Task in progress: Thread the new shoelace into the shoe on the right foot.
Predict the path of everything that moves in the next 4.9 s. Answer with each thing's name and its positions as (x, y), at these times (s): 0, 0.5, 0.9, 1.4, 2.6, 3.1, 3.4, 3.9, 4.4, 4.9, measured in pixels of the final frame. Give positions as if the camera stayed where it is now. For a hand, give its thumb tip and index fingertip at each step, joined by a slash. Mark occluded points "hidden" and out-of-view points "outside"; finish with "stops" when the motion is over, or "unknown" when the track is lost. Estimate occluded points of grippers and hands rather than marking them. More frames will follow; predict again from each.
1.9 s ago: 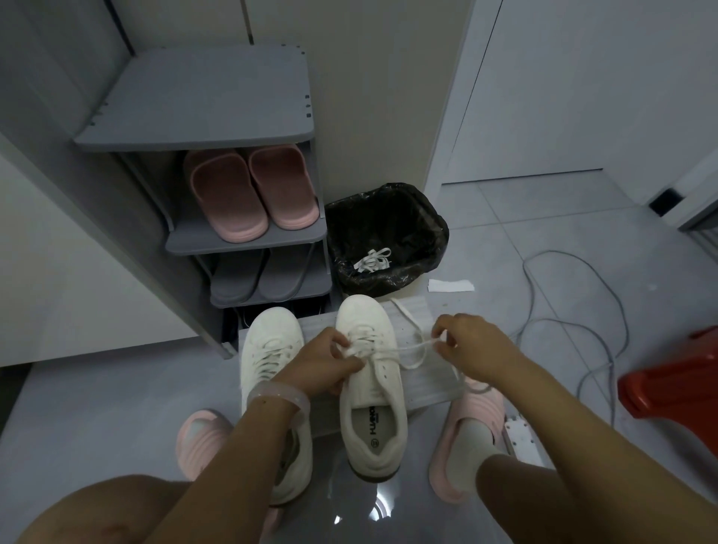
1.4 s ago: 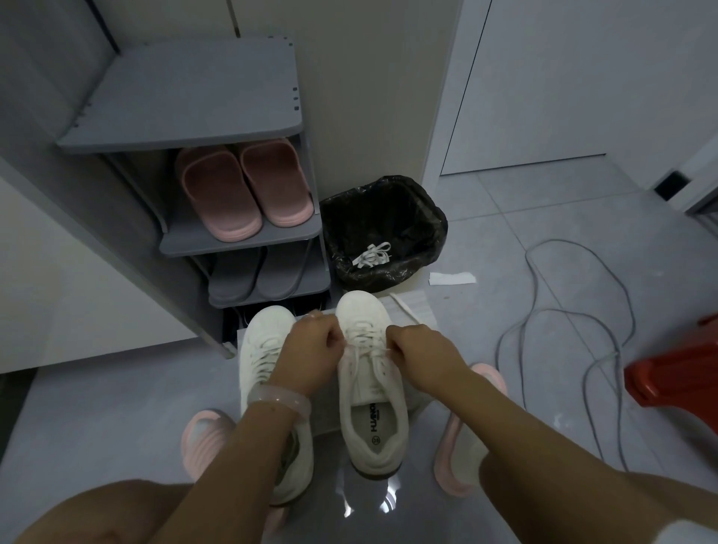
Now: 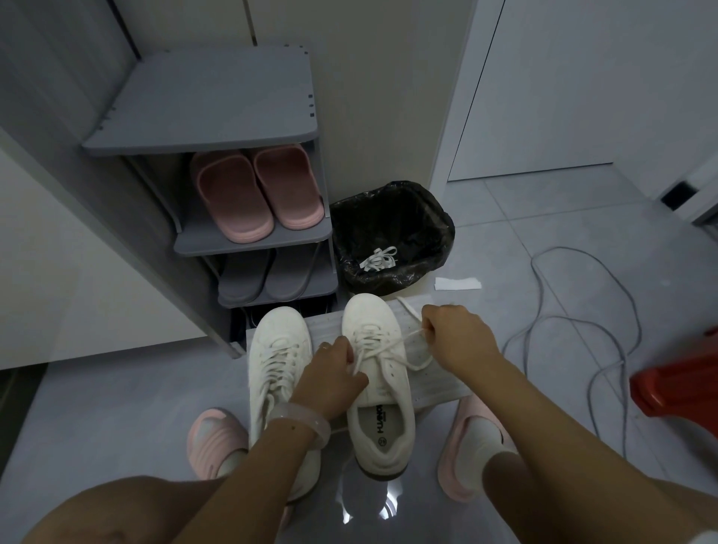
white shoelace: (387, 345) (388, 348) (390, 346) (394, 345) (404, 314) (407, 330) (422, 294) (411, 280) (382, 330) (381, 335)
left hand: (362, 368)/(353, 362) (369, 341)/(359, 344) (351, 334)/(350, 333) (382, 358)/(360, 349) (374, 299)/(390, 318) (391, 314)/(392, 291) (377, 313)/(375, 339) (367, 310)/(354, 276) (388, 351)/(381, 365) (379, 364)/(384, 357)
right hand: (433, 325)/(430, 330) (420, 324)/(415, 326) (414, 330)/(409, 331) (423, 327)/(419, 330) (474, 261)/(473, 244) (431, 264)/(429, 230) (509, 240)/(516, 219) (480, 265)/(507, 251) (406, 354)/(416, 304) (418, 355)/(407, 360)

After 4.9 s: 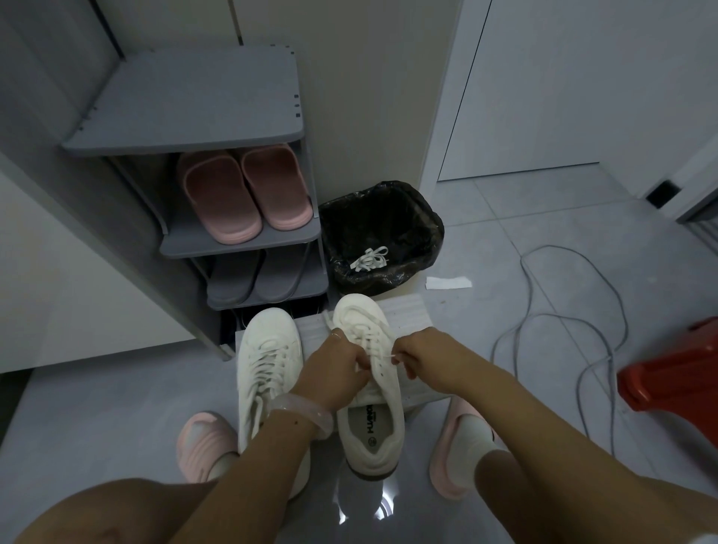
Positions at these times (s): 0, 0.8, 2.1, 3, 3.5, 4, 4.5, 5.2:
white shoelace: (370, 334) (365, 333) (364, 327) (349, 346) (365, 349) (363, 347) (363, 345) (361, 342)
left hand: (369, 364)/(374, 357) (373, 360)/(376, 361) (373, 359)/(378, 352) (321, 293)/(331, 321) (362, 356)/(342, 365) (351, 338)/(339, 349) (348, 337)/(337, 352) (358, 335)/(355, 358)
right hand: (407, 354)/(397, 359) (385, 361)/(388, 358) (366, 380)/(374, 344) (367, 380)/(367, 303) (382, 332)/(384, 340) (386, 351)/(392, 351) (387, 326)/(372, 314) (360, 379)/(358, 341)

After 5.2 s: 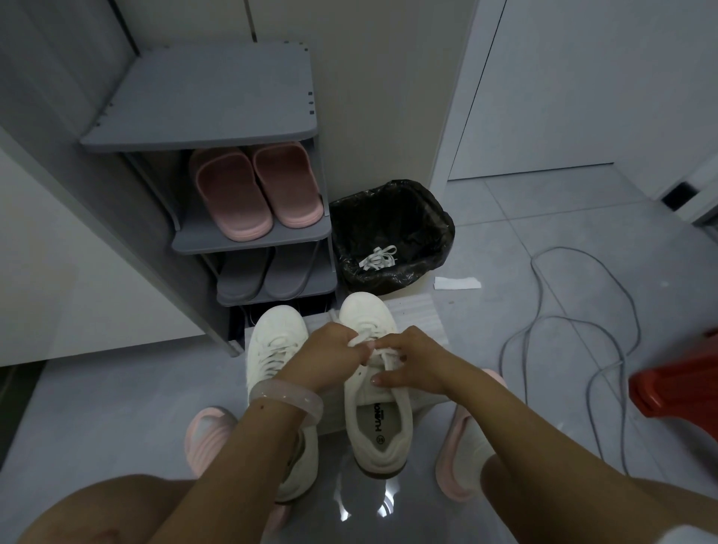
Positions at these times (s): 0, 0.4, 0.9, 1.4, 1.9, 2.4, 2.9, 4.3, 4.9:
white shoelace: (370, 341) (356, 329) (355, 336) (372, 348) (368, 336) (365, 325) (411, 343) (392, 321) (377, 336)
left hand: (368, 334)/(365, 357) (347, 297)/(341, 322) (341, 286)/(339, 312) (372, 372)/(365, 380) (340, 294)/(359, 310) (357, 277)/(376, 305) (355, 347)/(380, 312) (342, 368)/(326, 379) (368, 356)/(366, 353)
right hand: (369, 378)/(367, 340) (368, 378)/(368, 336) (379, 353)/(390, 359) (389, 340)/(386, 347) (397, 340)/(406, 354) (382, 370)/(382, 339) (453, 259)/(444, 269) (447, 253)/(454, 237) (390, 349)/(399, 363)

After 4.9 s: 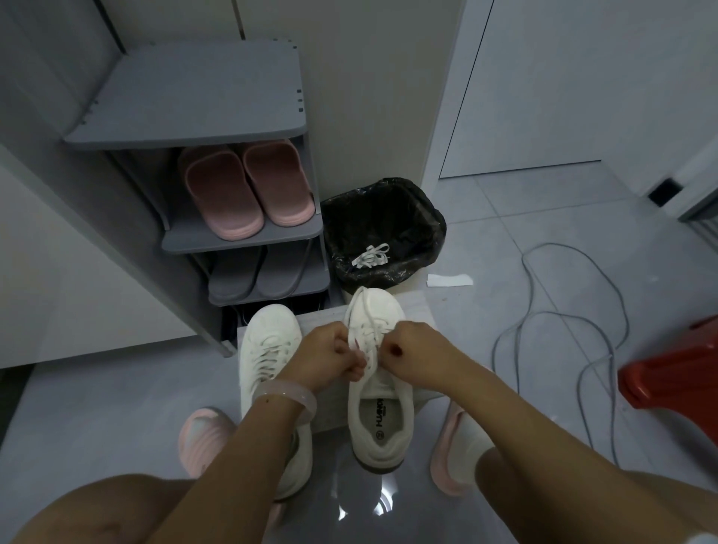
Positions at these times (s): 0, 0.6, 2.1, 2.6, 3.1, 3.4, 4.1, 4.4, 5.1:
white shoelace: (370, 333) (371, 336) (374, 342) (376, 349) (383, 344) (389, 344) (394, 319) (410, 325) (388, 342)
left hand: (361, 354)/(359, 351) (364, 355)/(352, 357) (338, 329)/(355, 325) (352, 351)/(352, 348) (378, 369)/(364, 359) (365, 372)/(354, 376) (395, 351)/(388, 335) (412, 364)/(406, 376) (308, 280)/(316, 279)
right hand: (383, 346)/(392, 360) (377, 356)/(365, 351) (391, 358)/(401, 362) (399, 354)/(406, 358) (393, 349)/(411, 352) (426, 297)/(432, 309) (414, 262)/(412, 279) (417, 265)/(422, 293) (535, 218)/(503, 224)

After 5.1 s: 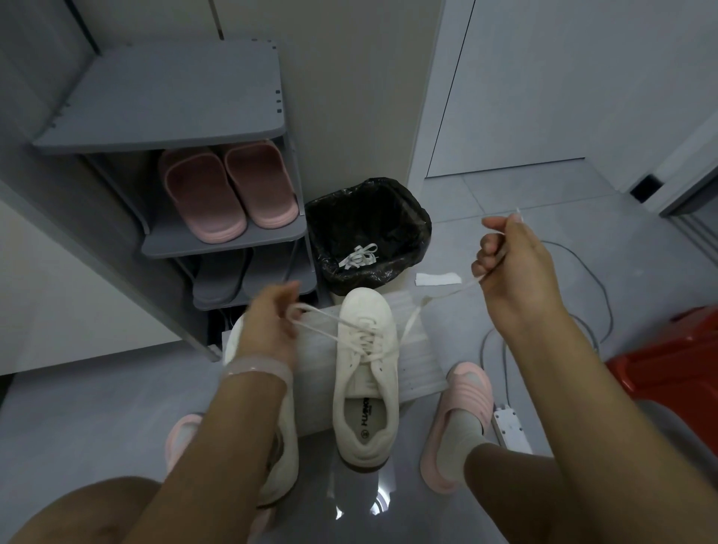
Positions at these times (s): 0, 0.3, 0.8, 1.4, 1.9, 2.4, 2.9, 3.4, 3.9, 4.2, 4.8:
white shoelace: (370, 342) (373, 353) (365, 338) (364, 339) (351, 335) (345, 353) (319, 345) (349, 349) (391, 375) (368, 354) (373, 337)
left hand: (289, 283)/(298, 281) (315, 302)/(320, 300) (368, 363)/(379, 361) (375, 360)/(379, 361) (304, 277)/(315, 283) (278, 266)/(291, 280) (194, 205)/(213, 227) (348, 311)/(358, 323) (347, 342)/(365, 320) (342, 341)/(356, 337) (319, 336)/(323, 355)
right hand: (512, 216)/(482, 222) (416, 287)/(405, 297) (390, 354)/(392, 352) (384, 361)/(390, 365) (369, 378)/(362, 342) (366, 383)/(380, 314) (365, 380)/(378, 316) (347, 374)/(347, 339) (455, 299)/(452, 314) (399, 336)/(402, 319) (427, 259)/(427, 270)

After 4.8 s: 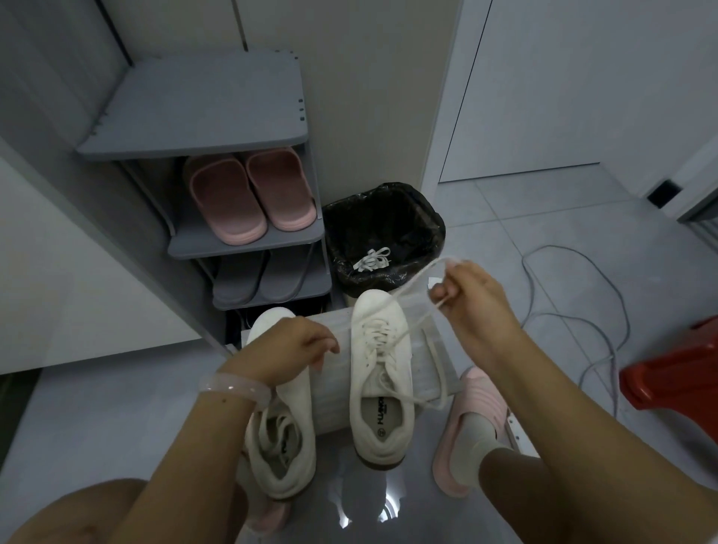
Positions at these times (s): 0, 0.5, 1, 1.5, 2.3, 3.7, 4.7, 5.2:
white shoelace: (390, 337) (384, 354) (383, 336) (372, 338) (373, 341) (378, 354) (381, 353) (381, 359)
left hand: (337, 335)/(341, 354) (374, 333)/(382, 336) (380, 356)/(387, 370) (346, 362)/(347, 361) (358, 359)/(357, 357) (351, 345)/(349, 350) (361, 345)/(363, 348) (359, 348)/(355, 361)
right hand: (444, 262)/(445, 272) (374, 318)/(387, 338) (400, 275)/(403, 300) (385, 334)/(386, 340) (374, 371)/(360, 363) (386, 380)/(409, 387) (397, 371)/(412, 393) (400, 365)/(413, 388)

